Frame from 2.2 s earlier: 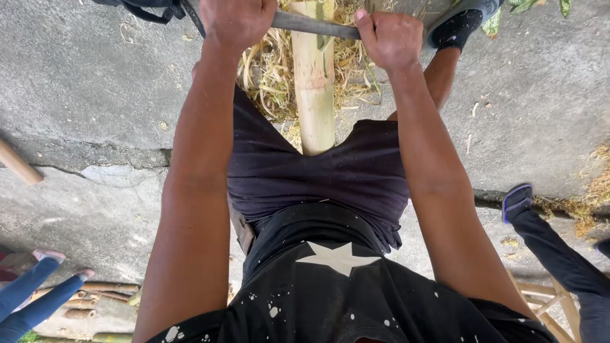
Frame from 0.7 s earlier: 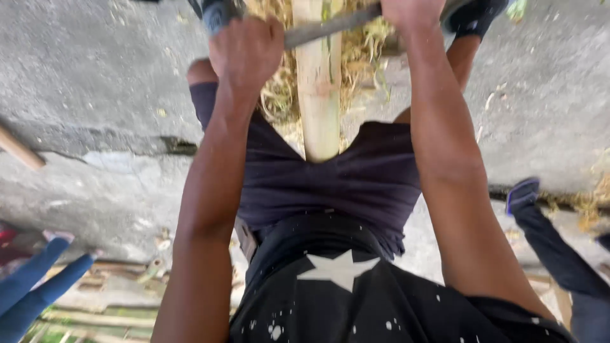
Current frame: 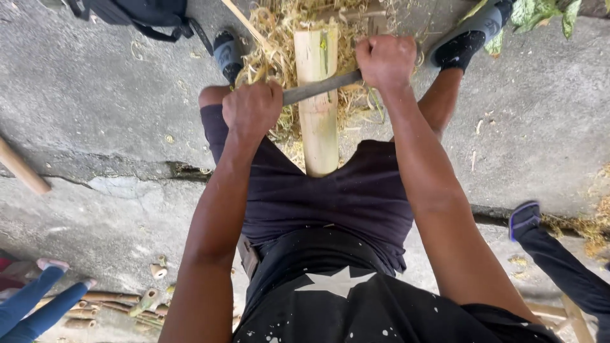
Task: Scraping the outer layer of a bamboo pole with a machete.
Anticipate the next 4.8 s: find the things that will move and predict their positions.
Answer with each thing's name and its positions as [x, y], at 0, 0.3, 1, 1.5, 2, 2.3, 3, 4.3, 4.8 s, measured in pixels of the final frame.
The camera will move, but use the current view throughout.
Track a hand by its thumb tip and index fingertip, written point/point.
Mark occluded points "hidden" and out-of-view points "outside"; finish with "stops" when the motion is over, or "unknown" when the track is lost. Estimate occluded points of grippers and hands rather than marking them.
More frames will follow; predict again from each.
machete with dark handle: [319, 88] [324, 73] [326, 106] [325, 83] [329, 106] [335, 109] [344, 72] [328, 85] [334, 75]
thick scraped bamboo pole: [318, 102] [318, 102] [318, 102] [318, 102] [318, 102] [318, 102] [307, 82] [294, 96] [293, 93]
left hand: [273, 74]/[265, 99] [277, 66]/[267, 87] [281, 83]/[269, 98] [286, 54]/[272, 77] [294, 83]/[281, 100] [297, 74]/[285, 93] [331, 127]/[300, 111] [310, 128]/[298, 118] [306, 111]/[293, 105]
right hand: [366, 27]/[373, 49] [376, 23]/[381, 41] [349, 101]/[373, 104] [347, 96]/[371, 96] [343, 119]/[375, 119] [348, 123]/[376, 124] [359, 97]/[390, 99] [356, 103]/[386, 101] [353, 98]/[387, 102]

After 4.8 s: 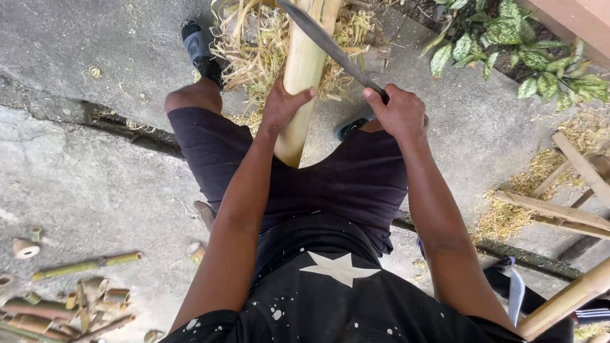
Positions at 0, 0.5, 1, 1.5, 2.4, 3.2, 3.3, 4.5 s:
machete with dark handle: [348, 64] [333, 84] [326, 41] [318, 66] [314, 84] [324, 45] [334, 6] [326, 56]
left hand: [316, 92]/[294, 81] [313, 57]/[297, 39] [297, 14]/[276, 30] [280, 42]/[270, 54] [278, 49]/[261, 68] outside/[271, 16] outside [290, 22]/[275, 36]
right hand: [365, 92]/[386, 105] [344, 102]/[369, 106] [340, 72]/[368, 75] [343, 93]/[363, 79] [354, 93]/[366, 97] [370, 66]/[381, 60] [377, 20]/[389, 18] [369, 64]/[378, 75]

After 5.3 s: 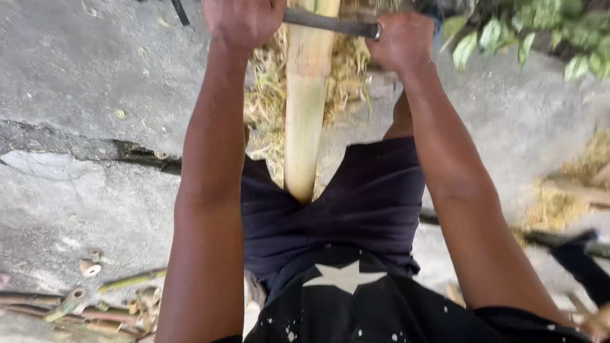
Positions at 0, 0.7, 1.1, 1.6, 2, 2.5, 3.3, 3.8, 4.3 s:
machete with dark handle: [322, 23] [323, 92] [322, 80] [322, 87] [319, 124] [319, 63] [327, 39] [318, 65] [318, 96]
right hand: [367, 38]/[379, 34] [368, 93]/[381, 99] [373, 97]/[381, 89] [377, 92]/[381, 88] [365, 122]/[383, 125] [372, 77]/[380, 76] [376, 50]/[387, 45] [375, 84]/[385, 81] [364, 104]/[381, 103]

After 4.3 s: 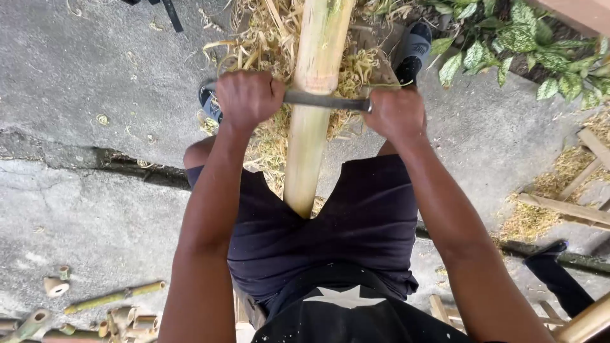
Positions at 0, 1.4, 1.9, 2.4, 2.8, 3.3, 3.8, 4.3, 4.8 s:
machete with dark handle: [320, 100] [328, 94] [328, 109] [336, 23] [323, 103] [322, 60] [331, 22] [334, 38] [338, 42]
left hand: [270, 73]/[261, 92] [287, 59]/[277, 80] [279, 81]/[271, 100] [269, 6]/[270, 21] [271, 73]/[266, 88] [266, 47]/[258, 63] [267, 8]/[262, 28] [274, 8]/[269, 27] [288, 15]/[269, 41]
right hand: [365, 109]/[382, 108] [375, 103]/[391, 93] [374, 120]/[381, 117] [381, 47]/[399, 30] [378, 106]/[385, 103] [380, 86]/[389, 79] [390, 50]/[397, 49] [392, 52]/[400, 56] [384, 60]/[395, 57]

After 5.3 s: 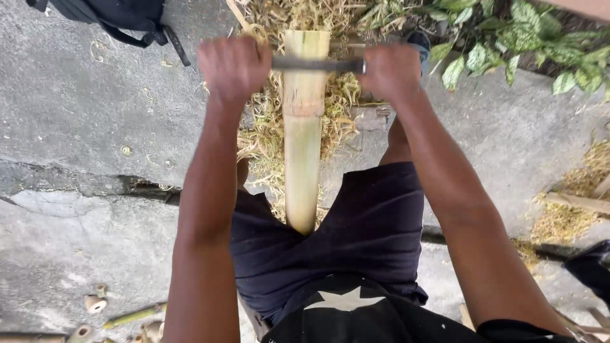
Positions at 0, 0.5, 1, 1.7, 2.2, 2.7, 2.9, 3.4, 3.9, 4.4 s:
machete with dark handle: [310, 64] [310, 95] [317, 73] [313, 118] [313, 41] [317, 48] [314, 88] [316, 108] [309, 49] [307, 48]
left hand: [251, 36]/[246, 61] [263, 75]/[253, 103] [260, 51]/[256, 73] [263, 88]/[258, 111] [254, 11]/[253, 26] unknown
right hand: [363, 70]/[369, 68] [361, 101]/[370, 99] [367, 79]/[376, 66] [363, 115]/[374, 115] [368, 48]/[381, 55] [368, 56]/[384, 61] [367, 92]/[382, 94] [363, 113]/[372, 113] [359, 56]/[370, 59] [360, 65]/[372, 63]

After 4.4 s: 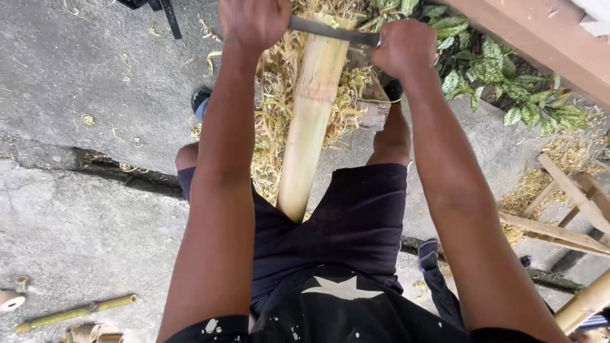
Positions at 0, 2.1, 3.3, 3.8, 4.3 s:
machete with dark handle: [327, 31] [340, 53] [352, 17] stops
left hand: [279, 2]/[269, 19] [327, 52]/[302, 44] [326, 6]/outside unknown
right hand: [374, 57]/[385, 56] [354, 68]/[361, 54] [354, 25]/[374, 38] [356, 31]/[380, 39] [352, 25]/[376, 35]

